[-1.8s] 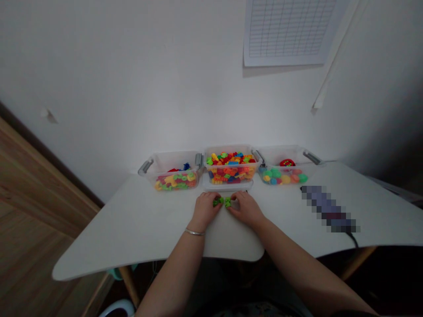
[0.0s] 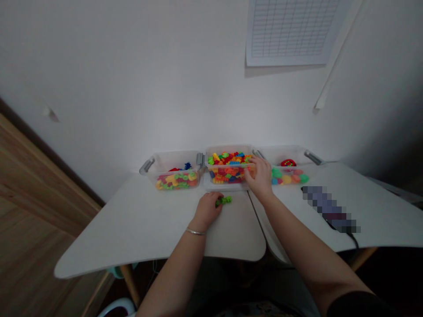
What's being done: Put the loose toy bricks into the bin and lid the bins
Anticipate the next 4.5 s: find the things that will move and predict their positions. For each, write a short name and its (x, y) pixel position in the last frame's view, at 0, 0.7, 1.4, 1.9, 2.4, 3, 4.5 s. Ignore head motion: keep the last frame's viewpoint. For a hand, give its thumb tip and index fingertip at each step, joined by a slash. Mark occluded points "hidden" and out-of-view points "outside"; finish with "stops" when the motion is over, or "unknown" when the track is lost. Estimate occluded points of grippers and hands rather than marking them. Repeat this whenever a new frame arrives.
green toy brick: (228, 200) (230, 200) (236, 192) (256, 159) hidden hidden hidden
green toy brick: hidden hidden hidden hidden hidden (223, 201) (247, 161)
left hand: (220, 205)/(223, 198) (219, 204)/(223, 198) (221, 204)/(223, 199) (221, 205)/(222, 200) (221, 205)/(222, 199) (218, 202)/(212, 198) (220, 204)/(218, 197)
right hand: (248, 170)/(248, 162) (232, 204)/(227, 198) (237, 196)/(233, 192) (254, 161)/(255, 155) (242, 177)/(239, 168) (227, 209)/(220, 198) (245, 163)/(243, 163)

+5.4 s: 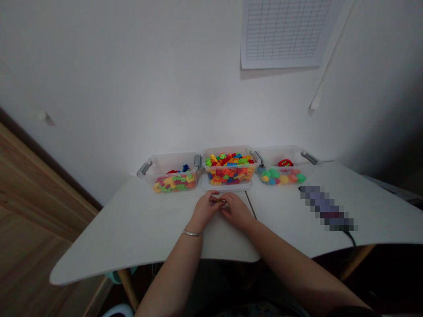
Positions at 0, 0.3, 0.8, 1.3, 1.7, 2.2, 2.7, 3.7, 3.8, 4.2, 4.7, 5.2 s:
green toy brick: (219, 201) (222, 202) (233, 186) (243, 160) hidden hidden hidden hidden hidden hidden hidden hidden
clear bin full of multicolored bricks: (229, 167) (229, 167) (229, 167) (229, 167) (229, 167) (229, 167) (229, 167) (231, 168) (232, 168) (230, 185) (228, 201) (216, 202)
left hand: (222, 204)/(219, 194) (223, 205)/(222, 197) (211, 203)/(205, 188) (211, 203)/(206, 188) (211, 203)/(204, 188) (211, 203)/(205, 189) (211, 199)/(206, 187) (209, 180)/(209, 166) (207, 181)/(207, 167) (193, 204)/(196, 189) (184, 218)/(184, 217) (221, 217)/(221, 197)
right hand: (224, 209)/(217, 201) (225, 207)/(221, 201) (233, 190)/(230, 184) (236, 158)/(239, 156) (245, 159)/(248, 154) (247, 185)/(250, 178) (254, 168)/(253, 166) unknown

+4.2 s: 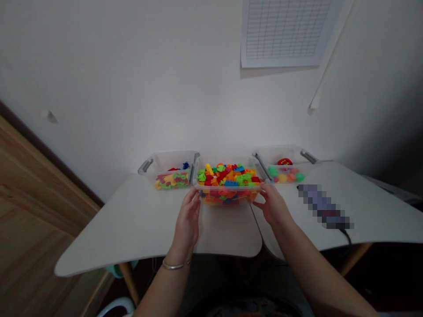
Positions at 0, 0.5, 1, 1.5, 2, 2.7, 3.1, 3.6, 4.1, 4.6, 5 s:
clear bin full of multicolored bricks: (229, 182) (227, 198) (215, 198) (195, 197) (186, 197) (186, 197) (186, 197) (185, 197) (195, 198) (211, 198) (213, 201)
white lid with gray handle: hidden hidden (234, 176) (234, 176) (234, 176) (230, 175) (229, 174) (230, 172) (238, 170) (249, 161) (225, 164)
left hand: (192, 200)/(196, 186) (184, 213)/(184, 212) (220, 213)/(219, 194) (217, 211)/(215, 195) (218, 209)/(217, 194) (218, 209)/(218, 196) (218, 209)/(219, 196) (217, 209)/(220, 199) (226, 209)/(231, 199) (222, 209)/(220, 191) (177, 198)/(174, 183)
right hand: (261, 182)/(259, 183) (261, 197)/(258, 196) (247, 201)/(244, 191) (234, 191)/(235, 182) (234, 189)/(230, 186) (246, 186)/(243, 187) (245, 185)/(244, 184) (250, 178)/(248, 175) (260, 176)/(259, 174) (275, 170)/(278, 167) (271, 157)/(272, 147)

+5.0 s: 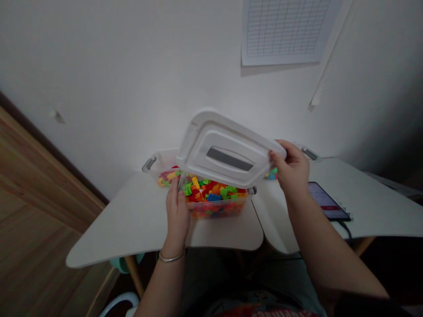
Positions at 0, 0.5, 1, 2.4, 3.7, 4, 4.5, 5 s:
clear bin full of multicolored bricks: (215, 195) (216, 201) (217, 200) (231, 202) stops
white lid with gray handle: (229, 156) (220, 174) (217, 179) (235, 178) stops
left hand: (182, 192)/(178, 178) (177, 188)/(178, 177) (183, 190)/(182, 180) (205, 193)/(205, 177) (205, 185)/(200, 172) (204, 186)/(202, 172) (202, 186)/(199, 175) (207, 188)/(199, 175)
right hand: (272, 151)/(273, 142) (240, 158)/(238, 157) (235, 165)/(231, 163) (249, 187)/(250, 171) (262, 182)/(264, 170) (262, 183)/(263, 170) (263, 183)/(260, 171) (261, 186)/(268, 173)

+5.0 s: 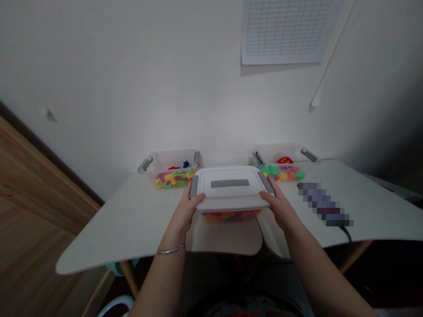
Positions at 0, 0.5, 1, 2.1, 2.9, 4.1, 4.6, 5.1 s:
clear bin full of multicolored bricks: (230, 206) (231, 204) (209, 201) (196, 205) (197, 205) (233, 182) (230, 171) (229, 170)
white lid with gray handle: (230, 186) (233, 184) (211, 185) (201, 188) (199, 189) (232, 169) (230, 158) (228, 157)
stacked white lids with gray handles: hidden hidden (240, 169) (246, 180) (251, 180) (266, 159) (266, 157) (272, 149)
left hand: (204, 192)/(196, 177) (202, 193)/(194, 178) (220, 200)/(221, 186) (224, 200)/(224, 188) (218, 214)/(210, 195) (241, 189)/(247, 178) (236, 173)/(237, 162) (215, 169)/(217, 163)
right hand: (260, 189)/(267, 175) (262, 188)/(265, 176) (246, 192)/(244, 180) (255, 199)/(255, 199) (264, 192)/(266, 195) (297, 182)/(297, 184) (296, 179)/(296, 182) (307, 171)/(303, 176)

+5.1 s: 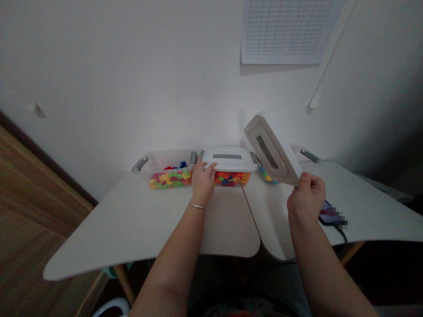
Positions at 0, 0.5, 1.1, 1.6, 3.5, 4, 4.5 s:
clear bin with red, blue and yellow toys: (167, 170) (167, 170) (164, 171) (162, 180) (228, 207) stops
white lid with gray handle: (227, 158) (227, 168) stops
stacked white lids with gray handles: (272, 151) (267, 146) (228, 159) (227, 154) stops
left hand: (213, 170)/(214, 164) (219, 169)/(216, 163) (181, 175)/(180, 171) (183, 187)/(182, 185) (196, 202)/(189, 190) (205, 212)/(201, 194) (206, 213)/(201, 196)
right hand: (307, 173)/(303, 178) (303, 167)/(301, 173) (247, 172)/(249, 174) (250, 164)/(247, 164) (264, 189)/(263, 185) (267, 169)/(264, 165) (250, 163)/(246, 164)

